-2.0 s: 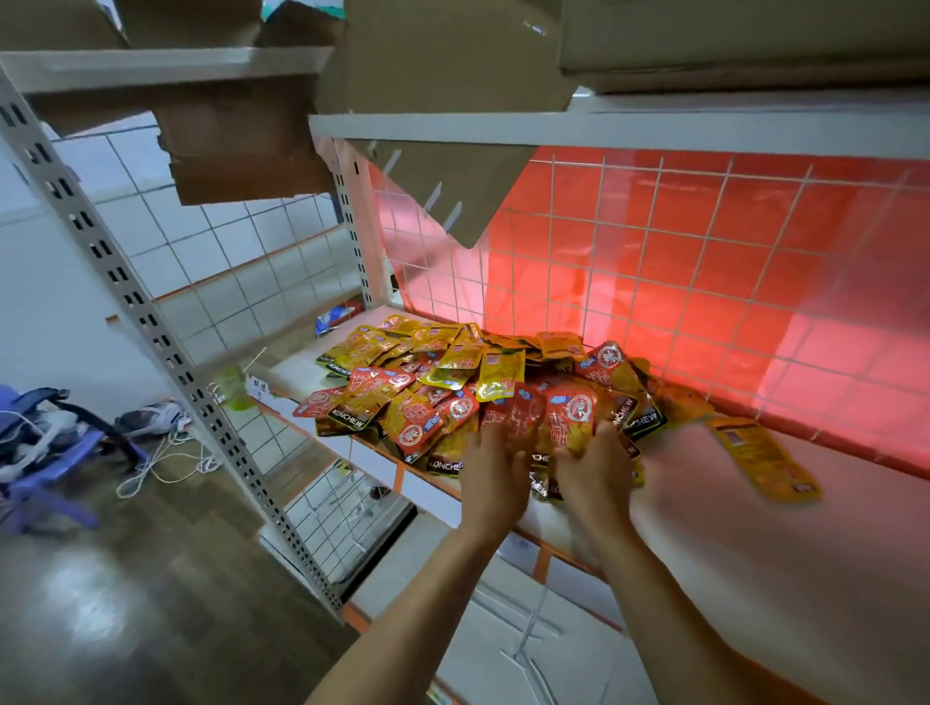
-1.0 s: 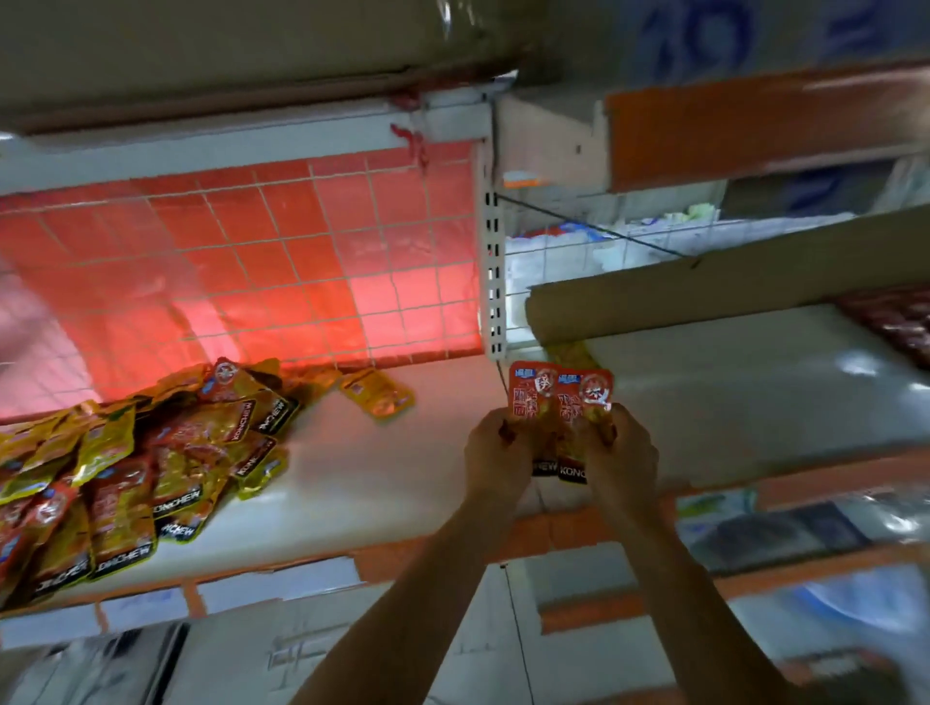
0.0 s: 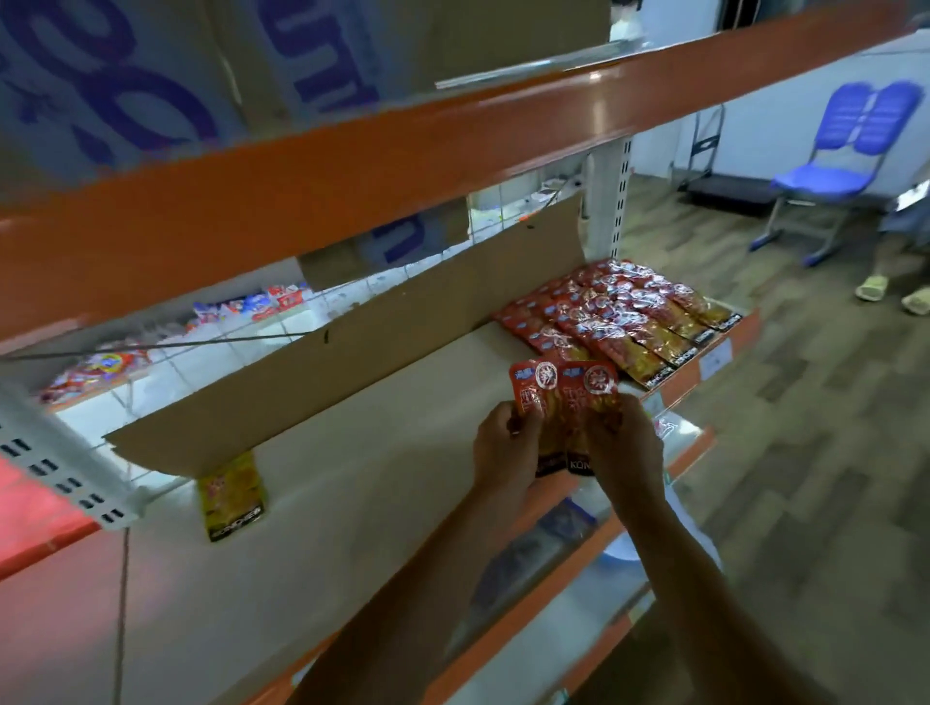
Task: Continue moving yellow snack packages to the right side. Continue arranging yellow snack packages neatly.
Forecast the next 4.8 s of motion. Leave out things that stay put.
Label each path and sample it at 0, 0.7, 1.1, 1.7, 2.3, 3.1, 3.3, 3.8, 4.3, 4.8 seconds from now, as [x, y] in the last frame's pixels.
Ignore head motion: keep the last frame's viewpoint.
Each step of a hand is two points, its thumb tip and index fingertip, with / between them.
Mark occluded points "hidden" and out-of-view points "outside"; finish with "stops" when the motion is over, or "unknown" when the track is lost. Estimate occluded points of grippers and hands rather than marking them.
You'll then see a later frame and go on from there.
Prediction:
red Konchew snack packet: [538, 414] [578, 352] [609, 367] [614, 371] [614, 371] [614, 371] [614, 371] [614, 371] hidden hidden
red Konchew snack packet: [587, 414] [601, 334] [602, 328] [578, 326] [488, 331] [494, 343] stops
left hand: [537, 406]/[536, 410] [558, 354]/[553, 351] [585, 365]/[564, 359] [568, 336]/[547, 340] [500, 337]/[491, 319] [500, 350]/[488, 336] [511, 346]/[488, 330] [444, 397]/[422, 383] [214, 600]/[180, 590] outside
right hand: [589, 413]/[594, 399] [605, 327]/[609, 321] [609, 317]/[613, 314] [591, 314]/[593, 305] [547, 330]/[533, 315] [538, 342]/[524, 325] [533, 343]/[520, 326] [476, 403]/[455, 377] [266, 603]/[247, 557] outside

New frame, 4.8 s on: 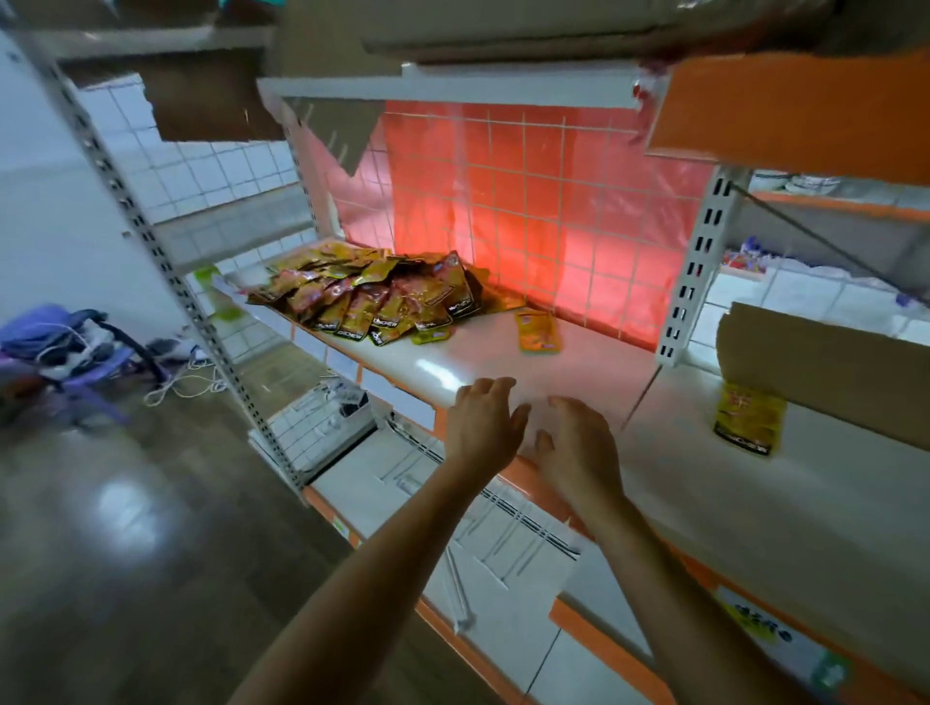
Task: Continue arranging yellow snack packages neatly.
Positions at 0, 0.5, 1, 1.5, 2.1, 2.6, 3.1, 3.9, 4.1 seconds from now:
yellow Konchew snack packet: [538, 331] [538, 331] [530, 324] [548, 336] [595, 358] [712, 384] [785, 440] [740, 431] [736, 433]
yellow Konchew snack packet: hidden hidden [495, 288] [495, 287] [545, 321] [624, 347] [676, 434] [663, 420] [671, 400]
left hand: [526, 402]/[511, 376] [480, 337]/[463, 319] [478, 278]/[462, 283] [489, 293]/[468, 276] [544, 328]/[551, 318] [600, 327]/[611, 337] [670, 388]/[657, 412] [652, 379]/[647, 392] [652, 369]/[652, 372]
right hand: [540, 425]/[547, 399] [519, 353]/[528, 340] [524, 323]/[548, 322] [545, 334]/[564, 335] [613, 341]/[593, 348] [734, 384]/[718, 374] [819, 427]/[815, 428] [766, 412]/[768, 416] [764, 414]/[770, 422]

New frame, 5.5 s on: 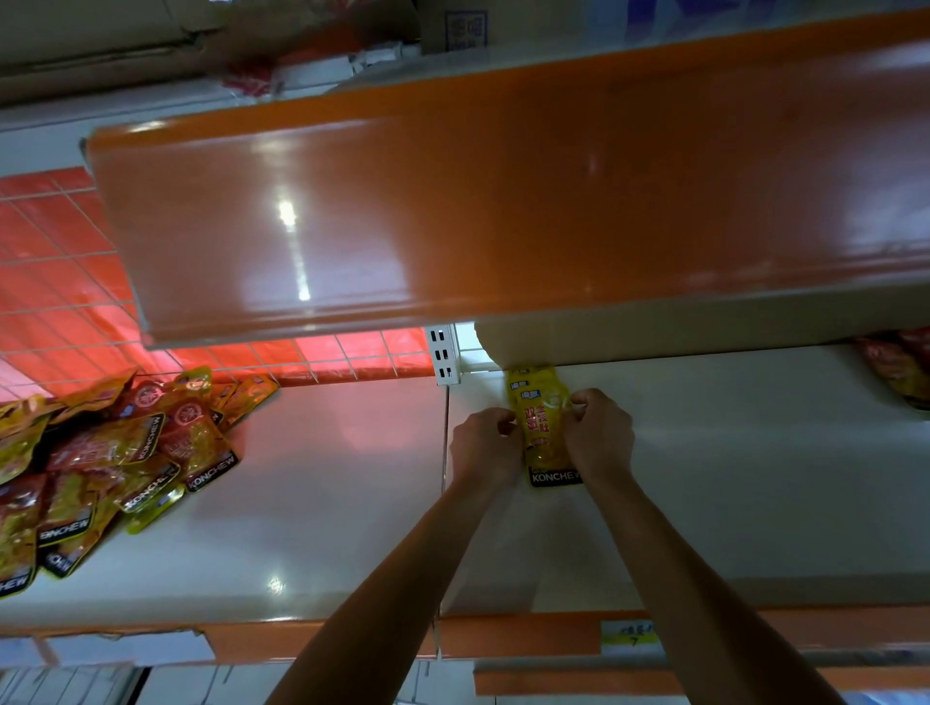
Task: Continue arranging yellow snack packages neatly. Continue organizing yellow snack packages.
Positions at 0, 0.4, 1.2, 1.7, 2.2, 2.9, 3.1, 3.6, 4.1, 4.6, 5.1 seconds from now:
red Konchew snack packet: [108, 443] [108, 443] [108, 443] [108, 443] [108, 443] [134, 451] [173, 430] [382, 406] [710, 445] [865, 426] [919, 396]
red Konchew snack packet: [199, 443] [199, 443] [199, 443] [199, 443] [199, 443] [198, 436] [223, 431] [419, 408] [796, 467] outside outside
left hand: [514, 423]/[518, 412] [520, 418]/[527, 410] [512, 423]/[510, 398] [370, 421]/[357, 390] [135, 454]/[148, 427] [124, 463]/[122, 441] [155, 451]/[149, 443] [367, 428]/[365, 391] [698, 474]/[717, 431] [876, 436]/[871, 403] [920, 399]/[898, 371]
right hand: [575, 405]/[573, 399] [570, 403]/[570, 398] [570, 409]/[576, 386] [375, 423]/[377, 394] [216, 451]/[238, 430] [201, 452]/[211, 433] [231, 443]/[244, 431] [425, 415]/[427, 411] [798, 492]/[801, 465] outside outside

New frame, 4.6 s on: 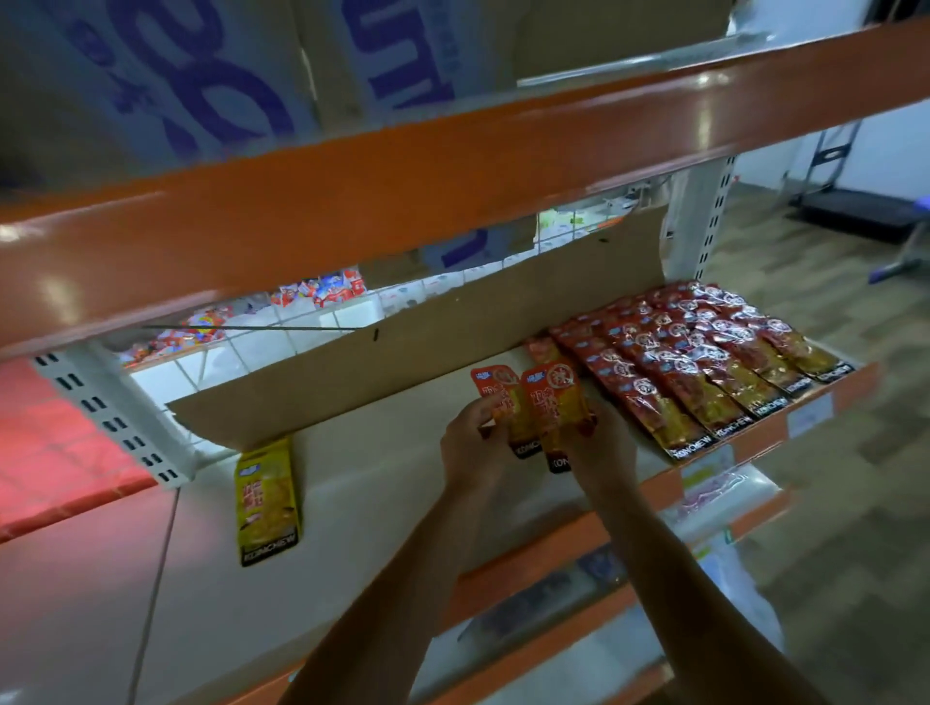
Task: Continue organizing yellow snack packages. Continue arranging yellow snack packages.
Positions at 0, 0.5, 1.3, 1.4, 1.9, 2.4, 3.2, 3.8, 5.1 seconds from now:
red Konchew snack packet: [506, 410] [551, 377] [551, 374] [551, 374] hidden hidden hidden hidden hidden
red Konchew snack packet: [558, 414] [607, 346] [603, 344] [600, 344] [565, 368] [568, 378] [563, 370] stops
left hand: [503, 417]/[499, 393] [546, 377]/[535, 360] [556, 371]/[543, 357] [553, 361]/[543, 351] [553, 367]/[536, 345] [557, 379]/[544, 359] [485, 412]/[466, 394] [163, 628]/[142, 599] outside
right hand: [559, 422]/[564, 411] [624, 361]/[621, 350] [614, 351]/[616, 332] [608, 353]/[610, 333] [603, 355]/[596, 331] [598, 363]/[591, 343] [514, 408]/[499, 384] [210, 623]/[189, 585] outside

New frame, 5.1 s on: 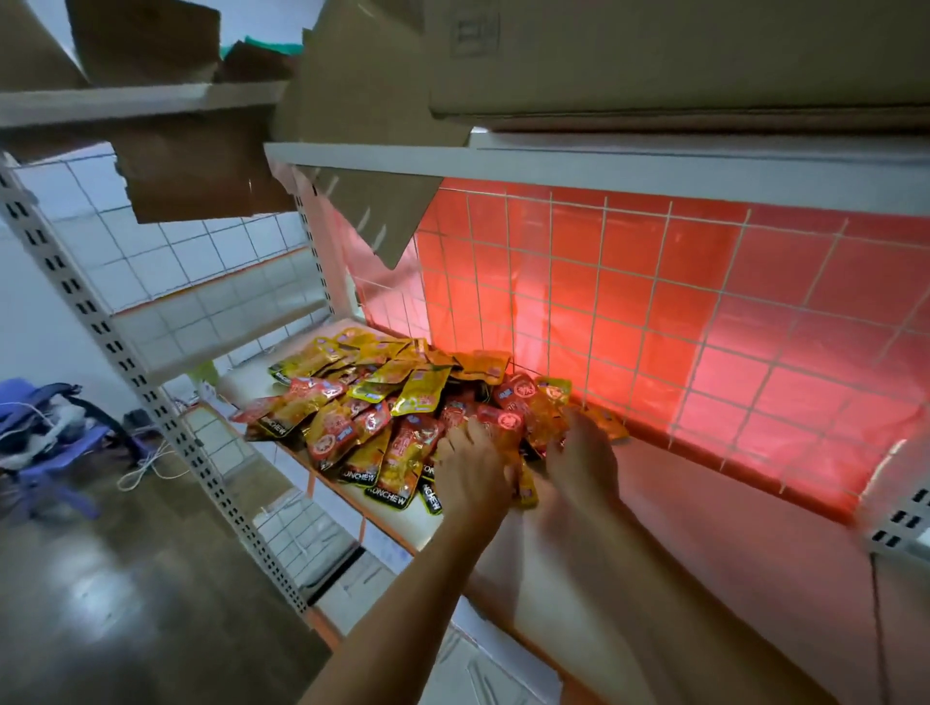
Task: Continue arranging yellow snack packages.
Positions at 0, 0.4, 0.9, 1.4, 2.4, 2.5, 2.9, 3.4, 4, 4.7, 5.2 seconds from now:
red Konchew snack packet: [501, 436] [496, 406] [563, 440] outside hidden hidden hidden hidden hidden hidden hidden
red Konchew snack packet: [535, 411] [544, 408] [639, 473] outside hidden hidden hidden hidden hidden hidden hidden
left hand: [516, 457]/[476, 425] [505, 443]/[489, 423] [574, 447]/[563, 441] [911, 629]/[886, 621] unknown
right hand: [554, 441]/[562, 408] [542, 448]/[574, 410] [645, 492]/[669, 491] outside unknown

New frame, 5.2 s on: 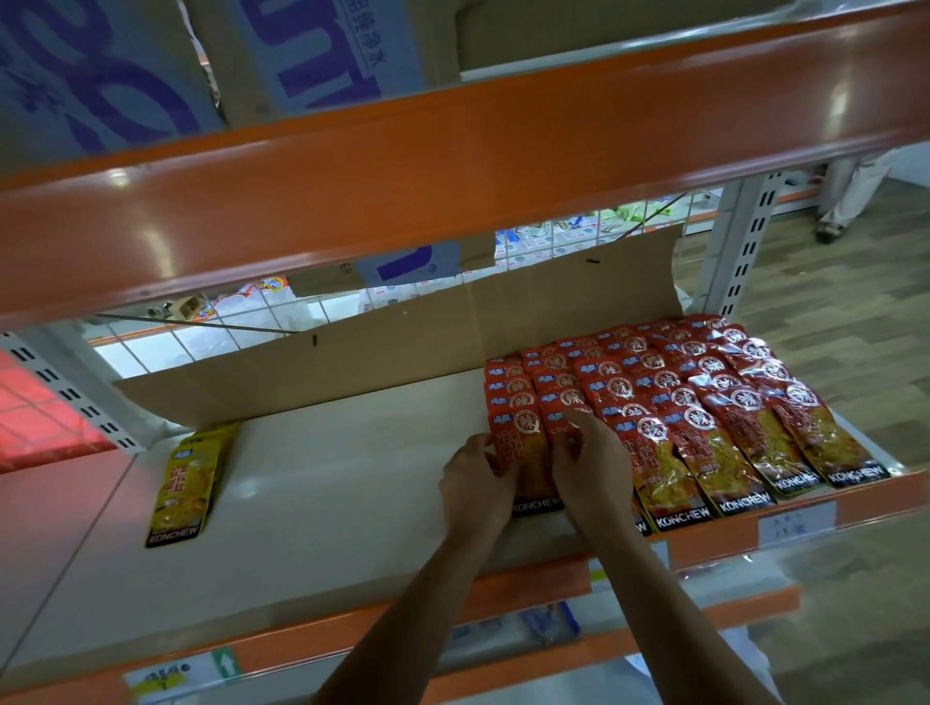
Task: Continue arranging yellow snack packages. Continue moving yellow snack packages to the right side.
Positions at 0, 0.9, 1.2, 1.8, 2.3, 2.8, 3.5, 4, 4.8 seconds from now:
red Konchew snack packet: outside outside outside outside outside outside outside outside [202, 555]
red Konchew snack packet: outside outside outside outside outside outside outside outside [246, 563]
left hand: [522, 449]/[492, 429] [339, 487]/[330, 462] [118, 581]/[116, 556] outside outside outside outside outside [188, 559]/[199, 549]
right hand: [561, 433]/[565, 408] [364, 492]/[370, 456] [143, 584]/[152, 544] outside outside outside outside outside [252, 556]/[283, 517]

